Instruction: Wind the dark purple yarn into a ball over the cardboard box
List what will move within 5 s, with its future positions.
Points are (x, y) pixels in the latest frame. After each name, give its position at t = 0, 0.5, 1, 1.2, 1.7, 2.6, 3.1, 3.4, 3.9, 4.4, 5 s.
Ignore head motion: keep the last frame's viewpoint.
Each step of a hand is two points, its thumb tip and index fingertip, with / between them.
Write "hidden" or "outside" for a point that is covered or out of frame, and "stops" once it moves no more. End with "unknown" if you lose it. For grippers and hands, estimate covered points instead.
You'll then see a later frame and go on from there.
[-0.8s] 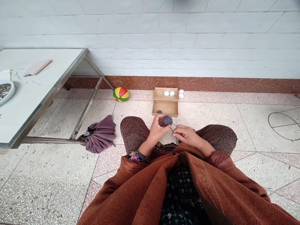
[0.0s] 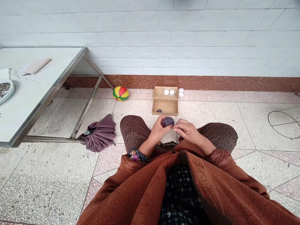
dark purple yarn ball: (168, 122) (174, 125) (171, 121) (168, 119) (167, 119) (171, 122) (174, 125) (167, 122) (169, 120) (172, 115) (170, 113)
left hand: (174, 126)/(169, 119) (174, 124)/(176, 118) (173, 123)/(172, 119) (167, 119)/(168, 118) (166, 120)/(167, 117) (173, 126)/(169, 118) (175, 130)/(172, 118) (172, 126)/(166, 119) (171, 123)/(166, 116) (174, 118)/(169, 112) (172, 115)/(166, 111)
right hand: (173, 129)/(173, 132) (177, 125)/(176, 128) (183, 122)/(184, 125) (182, 120)/(184, 123) (188, 121)/(187, 123) (174, 132)/(175, 135) (175, 123)/(175, 126) (174, 136)/(175, 138) (171, 128)/(171, 131) (173, 119)/(173, 122) (171, 118)/(171, 121)

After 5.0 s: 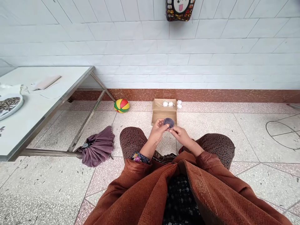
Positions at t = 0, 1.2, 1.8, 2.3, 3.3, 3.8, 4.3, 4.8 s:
dark purple yarn ball: (169, 124) (170, 130) (168, 128) (177, 135) (171, 131) (176, 139) (168, 133) (171, 135)
left hand: (171, 126)/(165, 122) (173, 130)/(168, 128) (169, 128)/(166, 127) (176, 136)/(175, 129) (172, 134)/(172, 129) (177, 142)/(179, 132) (174, 136)/(172, 129) (172, 134)/(173, 126)
right hand: (170, 129)/(170, 132) (173, 132)/(172, 133) (171, 138)/(170, 140) (176, 129)/(177, 132) (173, 137)/(175, 140) (177, 132)/(178, 135) (172, 139)/(174, 142) (174, 139)/(176, 142)

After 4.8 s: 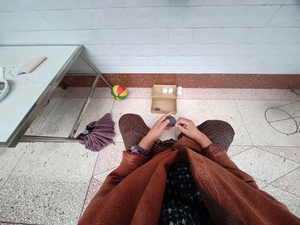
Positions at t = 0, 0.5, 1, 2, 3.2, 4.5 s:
dark purple yarn ball: (171, 121) (179, 131) (177, 129) (174, 125) (170, 124) (173, 127)
left hand: (171, 120)/(173, 113) (178, 128)/(180, 117) (174, 125)/(182, 123) (173, 125)/(176, 122) (174, 130)/(169, 122) (174, 132)/(171, 124)

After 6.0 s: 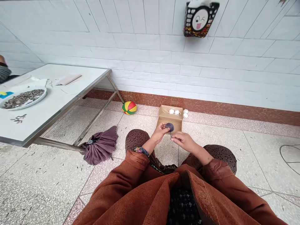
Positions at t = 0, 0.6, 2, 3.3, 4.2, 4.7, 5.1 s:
dark purple yarn ball: (169, 128) (166, 113) (171, 116) (174, 118) (177, 122) (174, 116) (175, 120)
left hand: (172, 129)/(167, 125) (167, 112)/(164, 112) (171, 116)/(168, 116) (175, 117)/(176, 116) (177, 118)/(180, 114) (173, 115)/(174, 114) (178, 120)/(176, 119)
right hand: (171, 139)/(170, 141) (167, 123)/(169, 126) (173, 126)/(175, 128) (177, 122)/(177, 124) (178, 116)/(179, 119) (176, 122)/(175, 123) (179, 117)/(180, 120)

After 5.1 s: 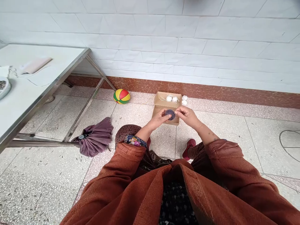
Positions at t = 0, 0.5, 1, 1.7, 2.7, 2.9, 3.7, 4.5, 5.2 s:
left hand: (173, 116)/(170, 113) (169, 113)/(172, 111) (167, 113)/(166, 109) (168, 114)/(164, 110) (172, 123)/(169, 116) (170, 117)/(167, 111) (168, 116)/(163, 111) (172, 124)/(170, 117) (168, 119)/(165, 114)
right hand: (174, 112)/(175, 115) (172, 112)/(171, 114) (171, 118)/(170, 120) (169, 120)/(169, 123) (173, 112)/(172, 115) (170, 115)/(170, 118) (168, 121)/(169, 123) (174, 110)/(174, 113) (169, 119)/(170, 121)

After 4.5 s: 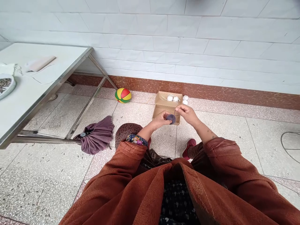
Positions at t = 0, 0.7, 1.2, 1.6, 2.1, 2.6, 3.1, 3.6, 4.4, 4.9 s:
dark purple yarn ball: (170, 119) (166, 115) (173, 119) (167, 115) (171, 123) (170, 119) (166, 120) (169, 121) (169, 122) (171, 126)
left hand: (173, 123)/(170, 116) (169, 118)/(166, 112) (172, 119)/(176, 110) (167, 115)/(169, 110) (172, 120)/(175, 115) (167, 120)/(173, 114) (170, 123)/(165, 117) (169, 125)/(166, 118) (168, 125)/(166, 119) (172, 129)/(169, 123)
right hand: (175, 109)/(175, 112) (170, 117)/(171, 120) (175, 111)/(176, 114) (172, 117)/(172, 120) (173, 113)/(174, 116) (170, 116)/(171, 119) (171, 125)/(170, 127) (171, 120)/(173, 123) (170, 120)/(172, 123) (172, 118)/(173, 121)

